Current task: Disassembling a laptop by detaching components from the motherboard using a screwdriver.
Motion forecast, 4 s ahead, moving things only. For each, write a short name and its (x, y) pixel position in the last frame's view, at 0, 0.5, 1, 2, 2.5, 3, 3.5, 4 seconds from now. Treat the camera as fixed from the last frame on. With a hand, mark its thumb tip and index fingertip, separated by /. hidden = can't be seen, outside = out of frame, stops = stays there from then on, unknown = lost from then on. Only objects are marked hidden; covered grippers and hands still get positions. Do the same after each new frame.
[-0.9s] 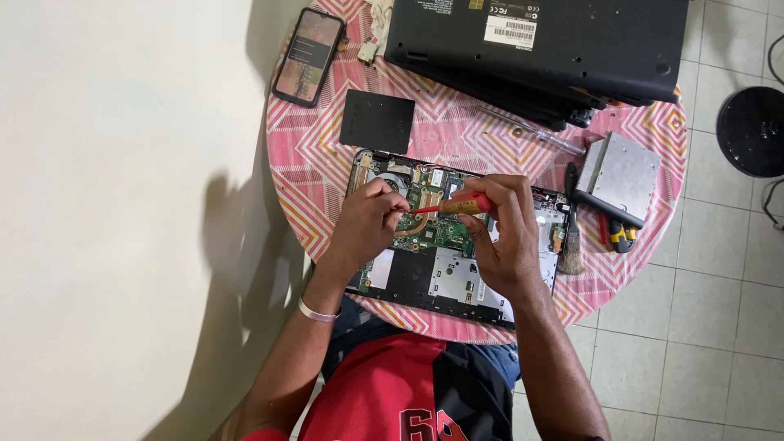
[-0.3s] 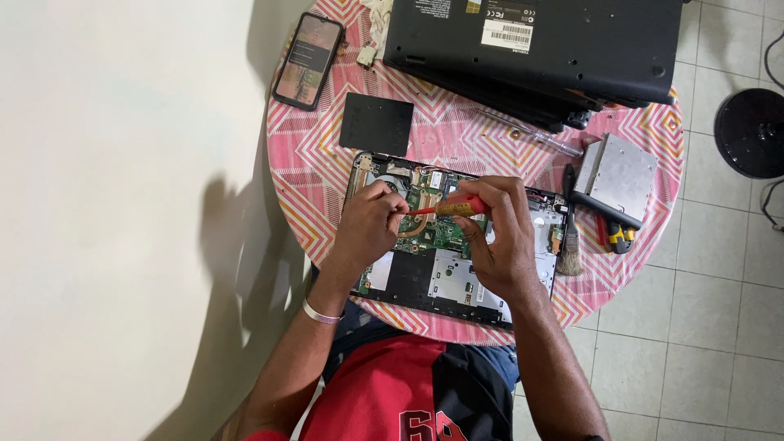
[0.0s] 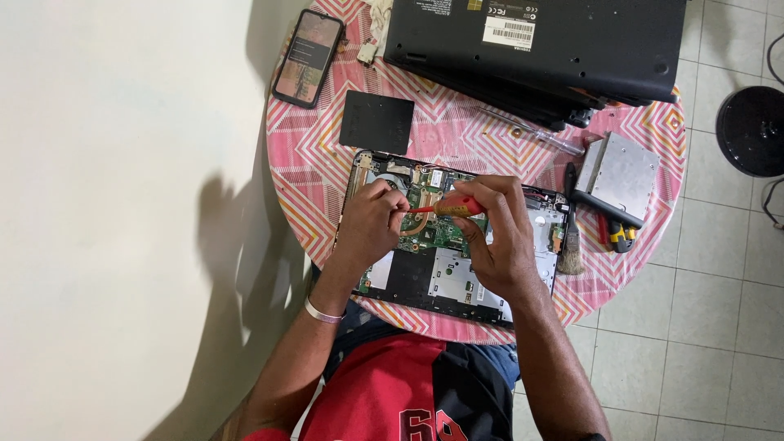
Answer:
red and yellow screwdriver: (451, 206) (439, 199) (424, 181) (426, 182) (425, 189) (418, 183) (412, 188) (420, 193)
left hand: (400, 211)/(402, 214) (411, 216)/(422, 205) (424, 195)/(418, 184) (410, 196)/(425, 185) (424, 200)/(424, 204) (426, 193)/(422, 189) (422, 202)/(420, 189) (428, 206)/(432, 184)
right hand: (458, 211)/(458, 182) (450, 204)/(429, 173) (429, 182)/(413, 162) (402, 195)/(406, 153) (403, 198)/(390, 161) (415, 188)/(394, 157) (417, 188)/(398, 179) (429, 203)/(403, 182)

